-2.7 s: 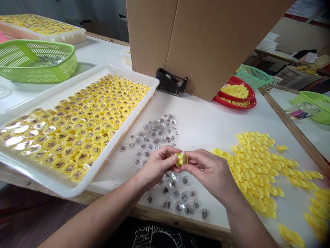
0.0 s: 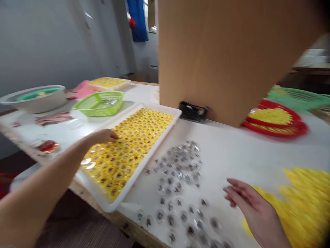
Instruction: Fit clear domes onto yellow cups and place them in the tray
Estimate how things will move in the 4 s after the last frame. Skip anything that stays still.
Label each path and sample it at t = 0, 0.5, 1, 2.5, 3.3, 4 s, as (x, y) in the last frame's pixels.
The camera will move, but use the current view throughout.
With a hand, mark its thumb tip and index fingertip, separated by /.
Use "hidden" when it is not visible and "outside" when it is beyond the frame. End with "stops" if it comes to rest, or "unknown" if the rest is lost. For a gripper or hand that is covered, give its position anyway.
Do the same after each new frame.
yellow plastic cup: hidden (256, 193) (199, 185) (194, 183) (196, 188) (198, 195)
clear printed dome: hidden hidden hidden (198, 183) (199, 189) (201, 197)
left hand: (116, 141)/(118, 141) (155, 162)/(159, 151) (197, 176)/(200, 175) (192, 178)/(196, 175) (194, 179)/(198, 181) (197, 183)/(200, 190)
right hand: (228, 190)/(228, 183) (257, 196)/(255, 190) (197, 189)/(196, 179) (204, 183)/(196, 175) (203, 195)/(202, 188) (208, 202)/(199, 196)

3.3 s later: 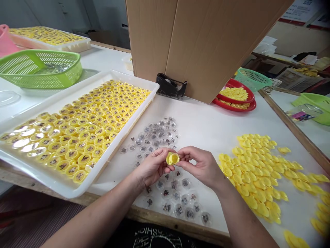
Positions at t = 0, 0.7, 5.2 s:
left hand: (170, 150)/(174, 152) (173, 153)/(176, 159) unknown
right hand: (178, 163)/(178, 158) (182, 168)/(174, 164) (222, 164)/(220, 164)

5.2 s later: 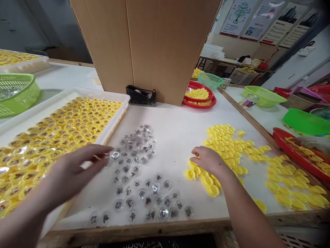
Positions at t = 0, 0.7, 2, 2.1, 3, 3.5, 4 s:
yellow plastic cup: (195, 159) (144, 162) (142, 161) (143, 163) (144, 163) stops
clear printed dome: hidden hidden (146, 157) (146, 160) (147, 163) stops
right hand: (194, 157)/(194, 158) (147, 155)/(150, 154) (145, 159)/(148, 154) (145, 161)/(146, 156) (147, 168)/(144, 160) stops

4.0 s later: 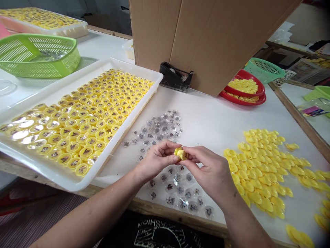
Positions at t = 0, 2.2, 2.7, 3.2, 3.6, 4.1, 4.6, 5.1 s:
yellow plastic cup: (180, 153) (60, 105) hidden hidden hidden hidden hidden hidden
yellow plastic cup: hidden hidden hidden (222, 167) (205, 150) (161, 131) (165, 136) (177, 148)
clear printed dome: (182, 154) (60, 104) hidden hidden hidden hidden hidden hidden
clear printed dome: hidden hidden hidden hidden hidden (175, 142) (184, 152) (187, 154)
left hand: (180, 158)/(180, 148) (59, 104)/(64, 104) unknown

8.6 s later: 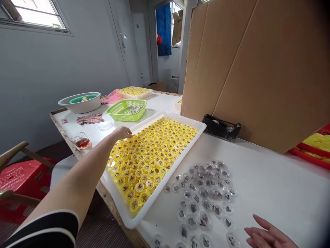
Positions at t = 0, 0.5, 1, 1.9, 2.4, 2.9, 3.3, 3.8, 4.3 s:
yellow plastic cup: outside outside outside (227, 214) (246, 243) (220, 203) (226, 210) (237, 225) (243, 232)
clear printed dome: hidden hidden hidden hidden hidden hidden (237, 247) (239, 224) (245, 233)

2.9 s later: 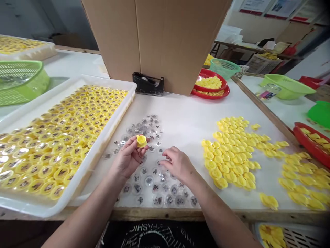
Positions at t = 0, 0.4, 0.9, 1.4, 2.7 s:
yellow plastic cup: (141, 141) (144, 143) (149, 148) (151, 149) (153, 152)
clear printed dome: hidden (160, 161) (153, 147) (156, 150) (156, 153)
left hand: (140, 141)/(141, 136) (143, 143)/(144, 139) (150, 149)/(151, 143) (153, 153)/(155, 143) (154, 154)/(157, 144)
right hand: (164, 161)/(163, 158) (163, 158)/(161, 159) (158, 153)/(151, 145) (159, 154)/(153, 146) (159, 155)/(153, 150)

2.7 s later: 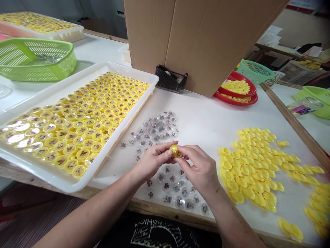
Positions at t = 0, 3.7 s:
right hand: (180, 155)/(175, 149) (261, 169)/(259, 167)

